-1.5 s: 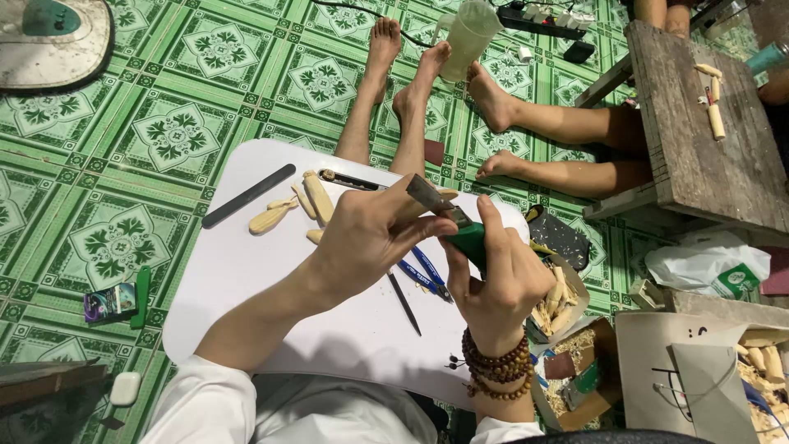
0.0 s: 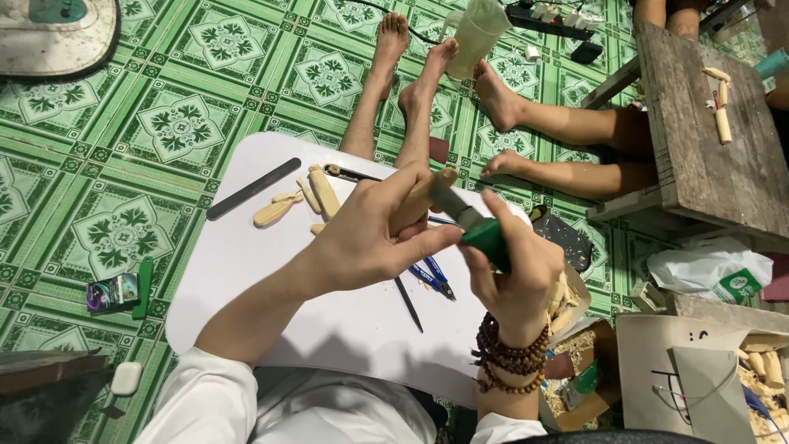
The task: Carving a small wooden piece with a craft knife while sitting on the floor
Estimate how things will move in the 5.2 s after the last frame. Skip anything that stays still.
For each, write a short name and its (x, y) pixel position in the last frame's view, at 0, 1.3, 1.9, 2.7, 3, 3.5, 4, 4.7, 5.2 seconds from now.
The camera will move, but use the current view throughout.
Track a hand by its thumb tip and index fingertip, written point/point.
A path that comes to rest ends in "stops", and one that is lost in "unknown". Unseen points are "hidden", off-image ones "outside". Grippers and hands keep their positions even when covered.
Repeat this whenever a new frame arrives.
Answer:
green-handled craft knife: (478, 231) (474, 236) (480, 247) (477, 241) (480, 239) (496, 232) (481, 231) (479, 239) (471, 243)
small flat tapered wooden piece: (419, 197) (431, 206) (439, 210) (455, 202) (454, 200) (424, 206) (431, 204) (422, 217) (447, 200)
left hand: (457, 234)/(439, 212) (466, 239)/(444, 212) (465, 254)/(452, 217) (463, 241)/(475, 196) (461, 237)/(463, 201) (455, 222)/(451, 207) (454, 231)/(457, 203) (466, 245)/(449, 221) (442, 241)/(469, 192)
right hand: (468, 246)/(490, 197) (462, 249)/(489, 197) (464, 258)/(482, 210) (466, 251)/(494, 207) (466, 251)/(504, 206) (473, 242)/(522, 206) (469, 245)/(487, 209) (468, 254)/(492, 210) (460, 258)/(479, 217)

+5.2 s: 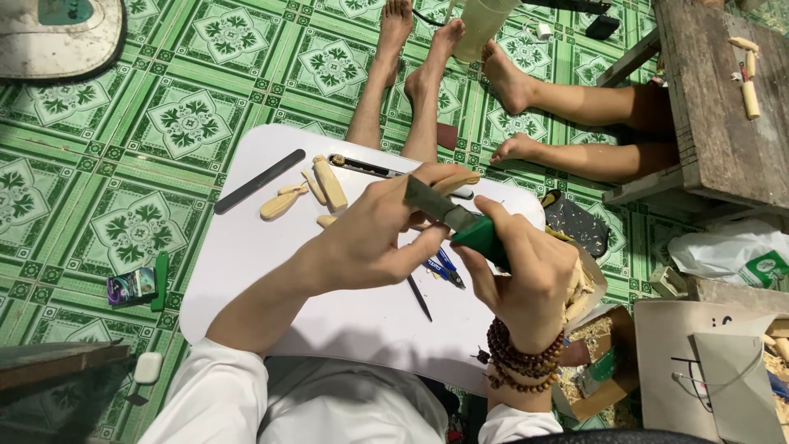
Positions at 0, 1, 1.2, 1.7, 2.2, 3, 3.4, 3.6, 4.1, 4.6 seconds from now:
green-handled craft knife: (472, 229) (511, 210) (511, 212) (466, 222) (481, 213) (481, 218) (470, 227) (472, 228) (488, 224) (485, 224)
small flat tapered wooden piece: (446, 186) (430, 188) (431, 174) (448, 175) (457, 176) (452, 175) (441, 190) (441, 192) (424, 203) (452, 181)
left hand: (441, 228)/(468, 177) (460, 203)/(446, 200) (439, 188)/(461, 162) (447, 217)/(477, 164) (466, 210)/(480, 163) (446, 192)/(465, 204) (452, 226)/(448, 202) (454, 224)/(442, 204) (466, 232)/(430, 208) (436, 211)/(466, 179)
right hand: (461, 245)/(480, 202) (488, 219)/(532, 184) (494, 230)/(518, 192) (455, 236)/(474, 193) (471, 230)/(503, 184) (459, 230)/(484, 181) (450, 241)/(467, 191) (457, 243)/(476, 189) (478, 239)/(508, 189) (476, 239)/(497, 196)

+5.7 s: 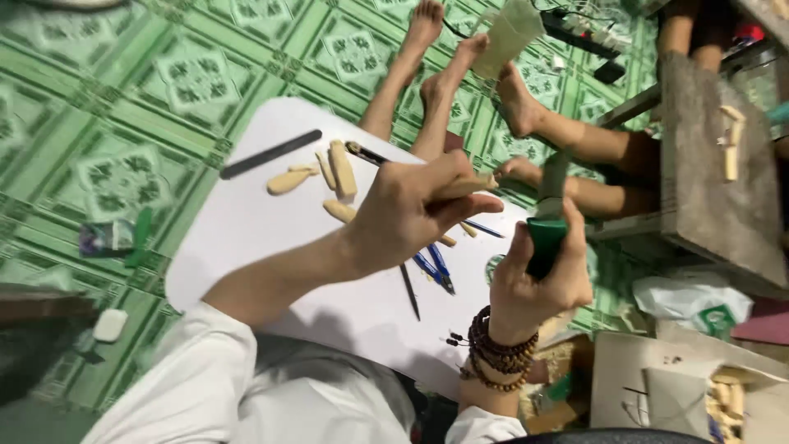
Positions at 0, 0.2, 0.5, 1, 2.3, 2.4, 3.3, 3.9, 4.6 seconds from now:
green-handled craft knife: (547, 226) (545, 227) (566, 253) (546, 256) (497, 235) (494, 238) (509, 237) stops
small flat tapered wooden piece: (461, 187) (458, 183) (483, 219) (486, 222) (488, 201) (483, 206) (462, 211) (465, 210) (465, 200)
left hand: (493, 210)/(486, 191) (473, 196)/(481, 189) (486, 231)/(494, 223) (486, 234)/(487, 216) (491, 242)/(502, 202) (487, 239)/(497, 204) (496, 237)/(484, 211) (490, 228)/(490, 207) (481, 214)/(494, 206)
right hand: (523, 230)/(565, 204) (526, 237)/(543, 211) (517, 237)/(520, 207) (516, 226)/(515, 229) (483, 249)/(500, 221) (482, 252)/(500, 221) (498, 251)/(523, 217) (490, 250)/(524, 214) (497, 249)/(515, 218)

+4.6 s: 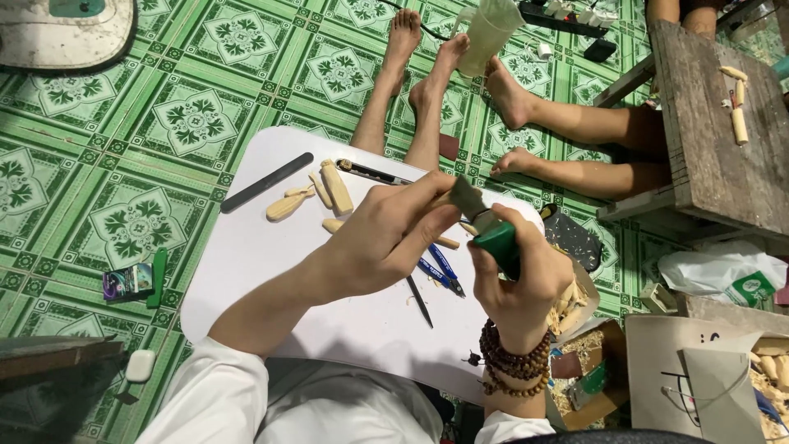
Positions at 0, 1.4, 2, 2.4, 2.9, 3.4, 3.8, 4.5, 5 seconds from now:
green-handled craft knife: (492, 232) (486, 234) (510, 230) (492, 232) (515, 230) (495, 236) (492, 233) (487, 234) (496, 229)
small flat tapered wooden piece: (439, 200) (457, 205) (438, 218) (436, 214) (444, 226) (458, 209) (436, 215) (463, 200) (451, 209)
left hand: (455, 213)/(470, 204) (472, 240)/(470, 205) (471, 231)/(432, 226) (477, 237)/(472, 206) (475, 235)/(444, 235) (474, 241)/(472, 213) (462, 230)/(460, 207) (471, 241)/(495, 199) (464, 223)/(484, 193)
right hand: (479, 246)/(497, 213) (476, 250)/(496, 211) (486, 227)/(533, 203) (481, 246)/(500, 203) (505, 244)/(535, 201) (489, 249)/(504, 210) (481, 249)/(511, 205) (479, 246)/(490, 205) (491, 245)/(517, 201)

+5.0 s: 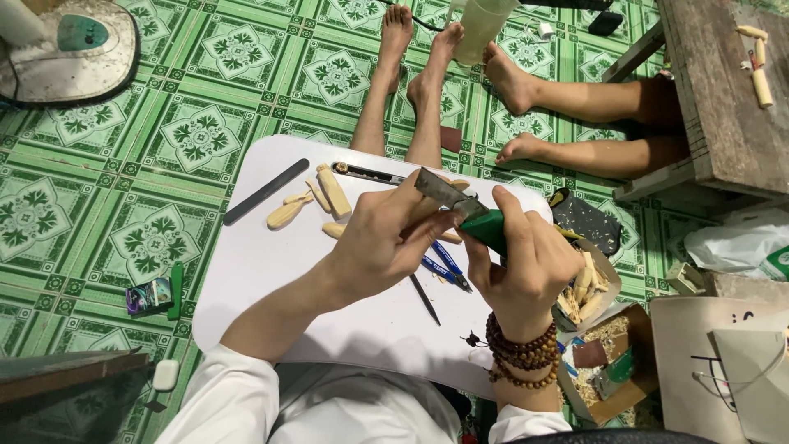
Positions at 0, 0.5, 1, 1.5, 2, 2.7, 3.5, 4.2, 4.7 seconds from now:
green-handled craft knife: (477, 220) (485, 214) (472, 222) (494, 216) (458, 228) (477, 216) (461, 225) (465, 225) (471, 222)
small flat tapered wooden piece: (432, 203) (415, 194) (433, 180) (413, 198) (439, 185) (418, 203) (434, 188) (438, 184) (421, 204)
left hand: (446, 217)/(462, 184) (447, 223)/(451, 177) (442, 214)/(452, 163) (452, 211)/(420, 209) (441, 236)/(462, 166) (458, 210)/(452, 190) (448, 225)/(458, 171) (445, 226)/(460, 162) (450, 220)/(454, 176)
right hand: (472, 237)/(498, 189) (474, 231)/(493, 190) (465, 233)/(482, 191) (476, 218)/(519, 190) (453, 244)/(463, 201) (462, 228)/(501, 186) (450, 241)/(468, 195) (457, 240)/(473, 193) (462, 236)/(487, 190)

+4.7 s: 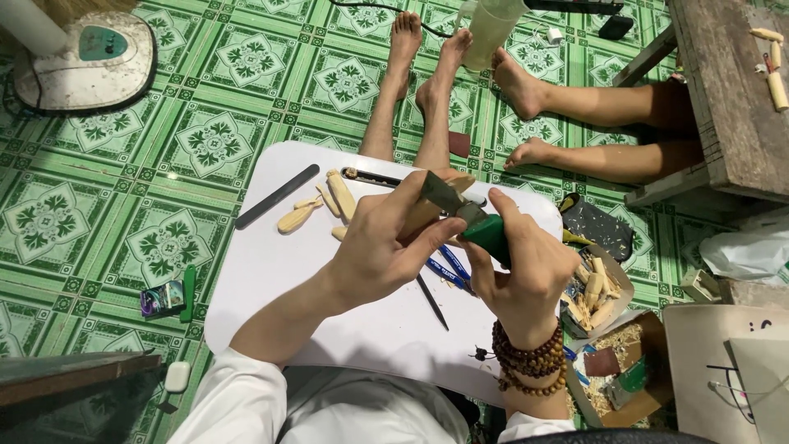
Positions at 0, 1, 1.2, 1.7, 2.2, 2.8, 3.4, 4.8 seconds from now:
green-handled craft knife: (480, 226) (474, 228) (482, 226) (473, 236) (475, 231) (480, 233) (534, 213) (596, 133)
small flat tapered wooden piece: (429, 207) (444, 193) (451, 195) (453, 199) (457, 193) (456, 195) (451, 205) (433, 243)
left hand: (458, 224)/(463, 180) (448, 228)/(461, 178) (459, 231)/(473, 182) (453, 244)/(468, 196) (455, 231)/(476, 182) (457, 233)/(472, 184) (472, 215)/(471, 213) (482, 178)/(492, 165)
right hand: (470, 240)/(495, 194) (463, 244)/(484, 198) (474, 242)/(491, 195) (467, 253)/(476, 207) (467, 247)/(488, 195) (471, 248)/(488, 198) (507, 217)/(554, 179) (531, 131)/(533, 114)

